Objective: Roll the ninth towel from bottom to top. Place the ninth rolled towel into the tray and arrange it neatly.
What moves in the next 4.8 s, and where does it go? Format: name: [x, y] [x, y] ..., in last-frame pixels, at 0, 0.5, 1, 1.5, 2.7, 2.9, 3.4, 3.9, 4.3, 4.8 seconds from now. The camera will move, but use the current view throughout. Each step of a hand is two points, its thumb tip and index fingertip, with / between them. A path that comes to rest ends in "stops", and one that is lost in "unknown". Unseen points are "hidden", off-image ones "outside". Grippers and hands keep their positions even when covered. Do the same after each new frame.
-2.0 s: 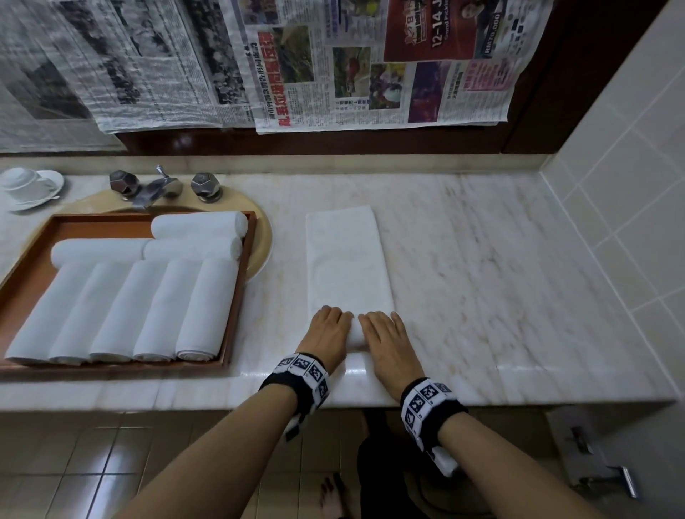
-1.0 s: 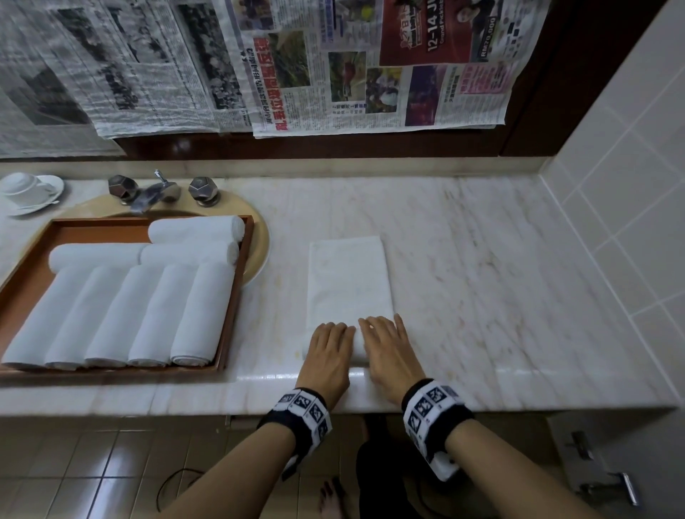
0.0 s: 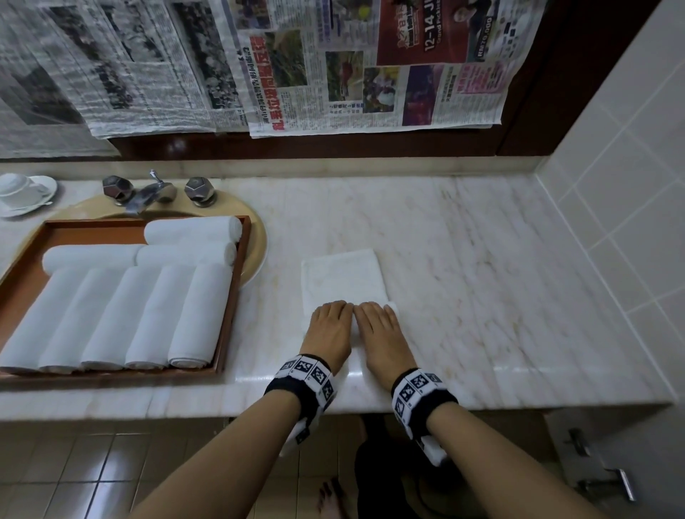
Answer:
white hand towel: [346, 297] [346, 315] [347, 320] [350, 316] [295, 281] [238, 256] [82, 220] [117, 235] stops
left hand: [339, 333]/[349, 308] [340, 355]/[344, 335] [344, 363]/[341, 329] [339, 346]/[337, 318] [323, 302]/[315, 270] [262, 276]/[256, 245] [85, 226]/[91, 209] [120, 240]/[128, 226] [109, 227]/[126, 224] outside
right hand: [372, 338]/[357, 312] [362, 351]/[357, 328] [357, 324]/[354, 323] [372, 376]/[359, 325] [315, 311]/[326, 278] [255, 283]/[265, 248] [198, 264]/[228, 231] [199, 269]/[228, 235] [196, 267]/[226, 233] [203, 269]/[243, 267]

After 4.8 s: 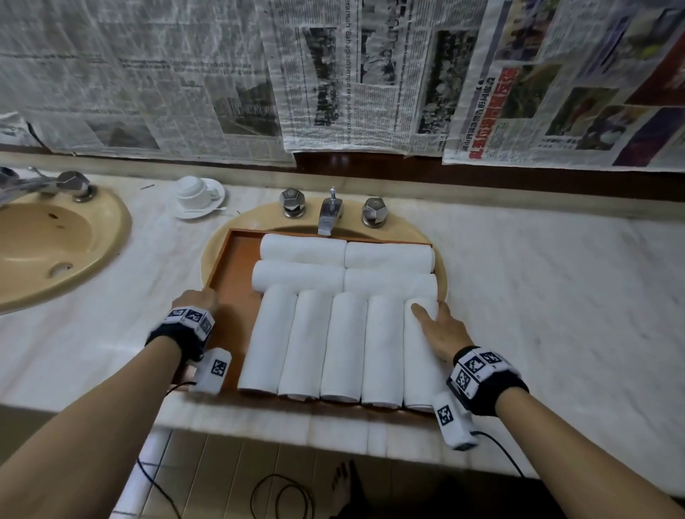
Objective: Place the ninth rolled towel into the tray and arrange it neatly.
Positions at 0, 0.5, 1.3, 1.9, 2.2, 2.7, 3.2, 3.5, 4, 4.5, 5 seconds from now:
white hand towel: [303, 250] [329, 256] [566, 273] [588, 272] stops
wooden tray of rolled towels: [323, 312] [359, 323] [620, 343] [643, 342] stops
left hand: [207, 295]/[203, 312] [228, 310]/[233, 329] [472, 320]/[457, 333] [536, 314]/[518, 324] [603, 338]/[562, 325] [592, 338]/[553, 332] [619, 349]/[595, 315] [683, 356]/[638, 320] outside/[667, 319] outside outside
right hand: [415, 303]/[436, 301] [457, 312]/[464, 308] outside outside/[684, 307] [631, 359]/[627, 323] [630, 359]/[624, 324] [651, 353]/[633, 321] [670, 351]/[667, 320] outside outside outside

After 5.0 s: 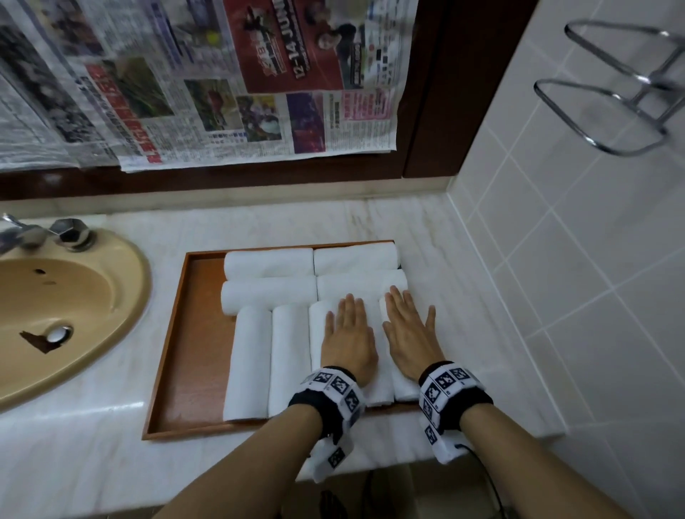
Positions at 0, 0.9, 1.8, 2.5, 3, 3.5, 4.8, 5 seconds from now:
white hand towel: [269, 264] [269, 264] [258, 274] [234, 331] [246, 365] stops
wooden tray of rolled towels: [291, 331] [288, 328] [293, 335] [304, 347] [316, 343] stops
left hand: [361, 319]/[348, 290] [193, 317]/[159, 309] [195, 271]/[192, 271] [189, 353]/[190, 361] [234, 343]/[222, 329] [256, 345]/[229, 323] [256, 267]/[236, 252] [252, 278]/[236, 258]
right hand: [387, 318]/[390, 289] [386, 329]/[421, 316] [370, 342]/[359, 360] [370, 312]/[382, 328] [281, 331]/[289, 293] [273, 348]/[281, 314] [279, 273]/[284, 247] [275, 294]/[282, 265]

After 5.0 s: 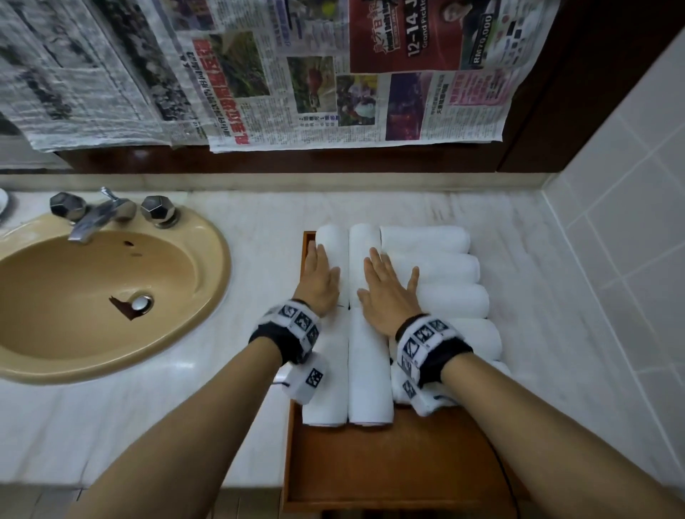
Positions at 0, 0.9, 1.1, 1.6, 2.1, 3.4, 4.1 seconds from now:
white hand towel: [327, 364] [327, 364] [327, 364] [327, 364] [330, 368] [437, 286] [452, 281]
wooden tray of rolled towels: [400, 349] [400, 349] [400, 349] [400, 349] [400, 357] [492, 281] [502, 277]
left hand: [337, 275]/[320, 251] [343, 336]/[325, 303] [342, 334]/[324, 302] [327, 355]/[307, 331] [315, 374]/[308, 365] [430, 291]/[413, 284] [450, 286]/[426, 277]
right hand: [361, 294]/[368, 263] [359, 346]/[368, 307] [358, 340]/[367, 303] [412, 362]/[423, 326] [414, 402]/[433, 352] [517, 309]/[532, 277] [537, 303]/[553, 273]

